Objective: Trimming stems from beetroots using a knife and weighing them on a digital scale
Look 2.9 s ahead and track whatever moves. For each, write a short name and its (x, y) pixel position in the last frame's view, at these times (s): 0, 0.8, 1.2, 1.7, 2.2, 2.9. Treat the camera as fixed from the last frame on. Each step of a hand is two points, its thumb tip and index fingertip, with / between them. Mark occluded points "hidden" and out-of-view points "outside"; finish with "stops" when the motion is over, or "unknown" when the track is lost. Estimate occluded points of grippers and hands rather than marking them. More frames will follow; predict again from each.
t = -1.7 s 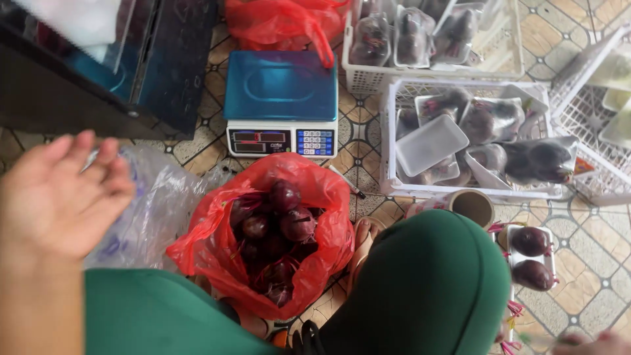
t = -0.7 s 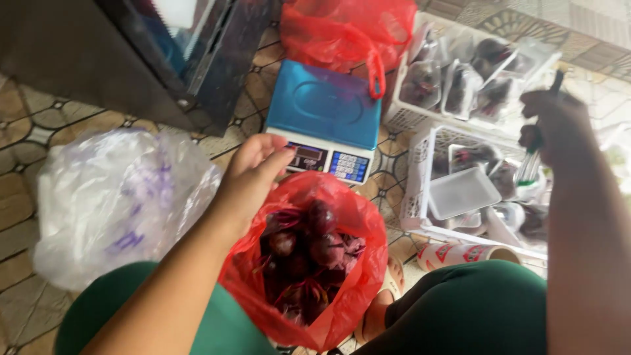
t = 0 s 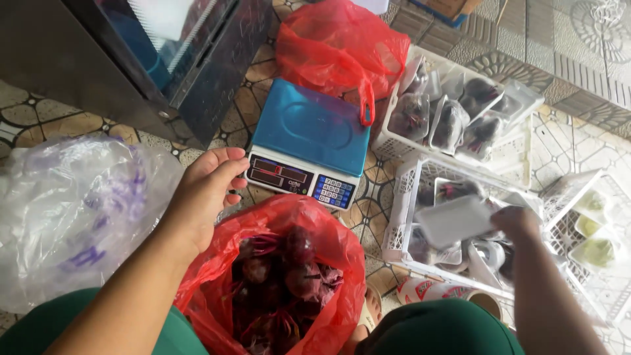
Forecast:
white foam tray: (456, 221) (326, 115) (320, 116) stops
smooth purple beetroot: (300, 244) (300, 244) (300, 244) (292, 244) (297, 255) (310, 213)
utility knife with clear and green handle: (427, 172) (370, 169) (358, 193) (336, 233) (313, 236) (357, 249)
left hand: (243, 162)/(242, 156) (256, 132)/(254, 130) (244, 124)/(243, 121) (225, 122)/(230, 116) (219, 112)/(225, 103) (303, 239)/(311, 196)
right hand: (494, 222)/(493, 220) (350, 129)/(360, 133) (291, 221)/(288, 201) (287, 265)/(281, 216) (293, 262)/(286, 224) (337, 221)/(358, 193)

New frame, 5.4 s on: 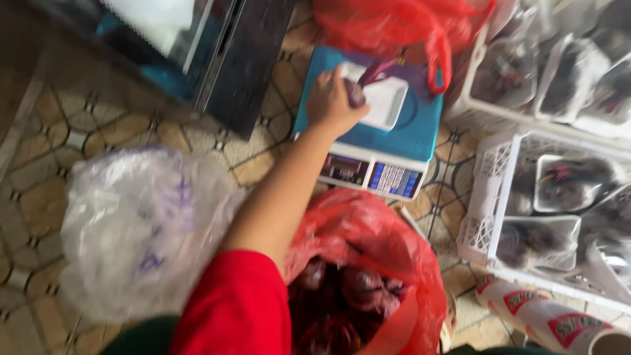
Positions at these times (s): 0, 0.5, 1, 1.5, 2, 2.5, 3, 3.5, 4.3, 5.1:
smooth purple beetroot: (350, 93) (343, 112) stops
rough brownish beetroot: (313, 273) (306, 268) (302, 260) (390, 339) (479, 339) outside outside outside outside outside
left hand: (369, 107)/(345, 68) (320, 294)/(292, 266) (312, 283)/(292, 260) outside outside outside outside outside outside outside

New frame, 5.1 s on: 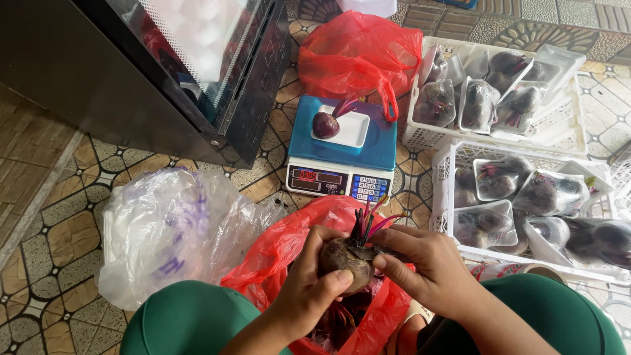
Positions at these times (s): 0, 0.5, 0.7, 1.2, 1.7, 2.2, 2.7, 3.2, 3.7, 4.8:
left hand: (345, 276)/(345, 246) (346, 280)/(351, 248) (356, 276)/(342, 233) (346, 294)/(352, 244) (355, 290)/(352, 240) (355, 284)/(344, 228) (360, 291)/(349, 237) (365, 290)/(350, 238) (362, 297)/(354, 239) (368, 287)/(334, 224)
right hand: (378, 259)/(369, 245) (377, 265)/(394, 266) (374, 259)/(371, 240) (377, 270)/(400, 268) (374, 266)/(385, 253) (379, 269)/(382, 261) (375, 267)/(385, 264) (373, 269)/(381, 262) (381, 270)/(381, 258) (375, 257)/(374, 250)

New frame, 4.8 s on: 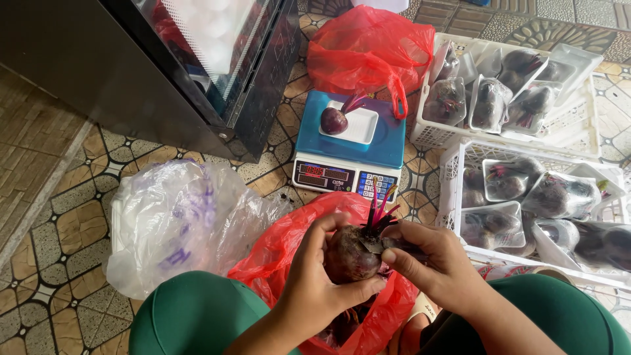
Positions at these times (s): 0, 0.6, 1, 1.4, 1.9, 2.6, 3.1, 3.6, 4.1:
rough brownish beetroot: (352, 254) (345, 252) (348, 259) (347, 264) (347, 269) (344, 259) stops
left hand: (379, 283)/(345, 219) (343, 263)/(351, 240) (339, 266)/(357, 251) (340, 273)/(360, 245) (335, 268)/(362, 260) (353, 283)/(351, 239) (354, 281)/(352, 239) (361, 275)/(351, 232) (369, 280)/(343, 215)
right hand: (386, 253)/(384, 247) (398, 252)/(394, 257) (390, 257)/(391, 263) (388, 262)/(391, 268) (383, 267)/(392, 273) (380, 260)/(395, 268) (380, 258)/(392, 267) (379, 256)/(388, 253) (382, 263)/(400, 270)

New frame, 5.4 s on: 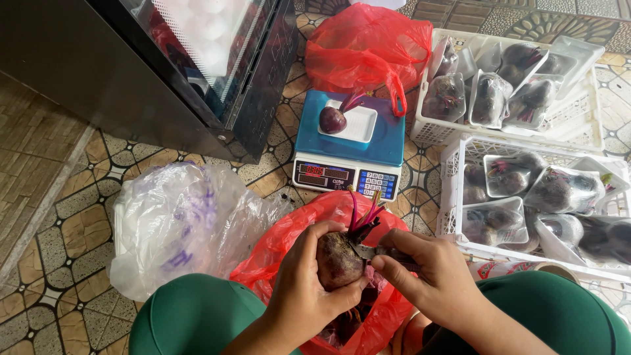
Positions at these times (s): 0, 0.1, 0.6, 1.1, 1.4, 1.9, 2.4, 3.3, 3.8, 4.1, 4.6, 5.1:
rough brownish beetroot: (339, 260) (341, 260) (343, 259) (346, 262) (346, 264) (344, 260) (344, 260) (352, 270) (351, 267) (346, 267) (335, 259) (337, 262)
left hand: (368, 278)/(341, 230) (365, 279)/(341, 230) (366, 272)/(340, 228) (368, 289)/(342, 218) (365, 288)/(351, 230) (363, 277)/(342, 227) (362, 276)/(342, 228) (369, 296)/(358, 238) (371, 290)/(360, 236) (365, 291)/(355, 237) (365, 285)/(334, 223) (370, 277)/(337, 229)
right hand: (375, 260)/(386, 263) (374, 259)/(386, 263) (372, 257)/(384, 267) (379, 261)/(388, 265) (377, 264)/(400, 271) (372, 263)/(370, 252) (369, 260)/(395, 271) (375, 263)/(392, 269) (376, 262)/(385, 252) (379, 267)/(384, 250) (375, 265)/(388, 273) (369, 261)/(385, 272)

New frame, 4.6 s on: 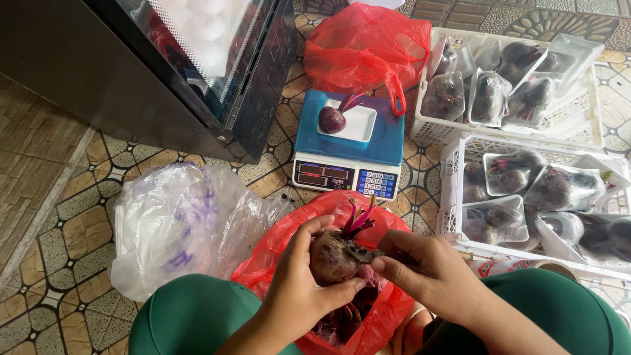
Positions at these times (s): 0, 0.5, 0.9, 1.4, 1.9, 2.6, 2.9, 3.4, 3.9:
rough brownish beetroot: (334, 257) (335, 261) (335, 260) (334, 259) (323, 252) (315, 249) (325, 254) (331, 252) (334, 248)
left hand: (364, 283)/(333, 222) (368, 275)/(335, 227) (355, 276)/(331, 229) (364, 272)/(332, 229) (346, 276)/(330, 224) (332, 279)/(320, 209) (346, 280)/(323, 214) (345, 281)/(328, 218) (327, 268)/(326, 225)
right hand: (374, 263)/(387, 272) (368, 259)/(384, 270) (364, 258)/(378, 269) (367, 259)/(382, 259) (376, 271)/(388, 276) (381, 257)/(387, 270) (372, 271)/(377, 277) (371, 265)/(381, 275) (378, 253)/(392, 266)

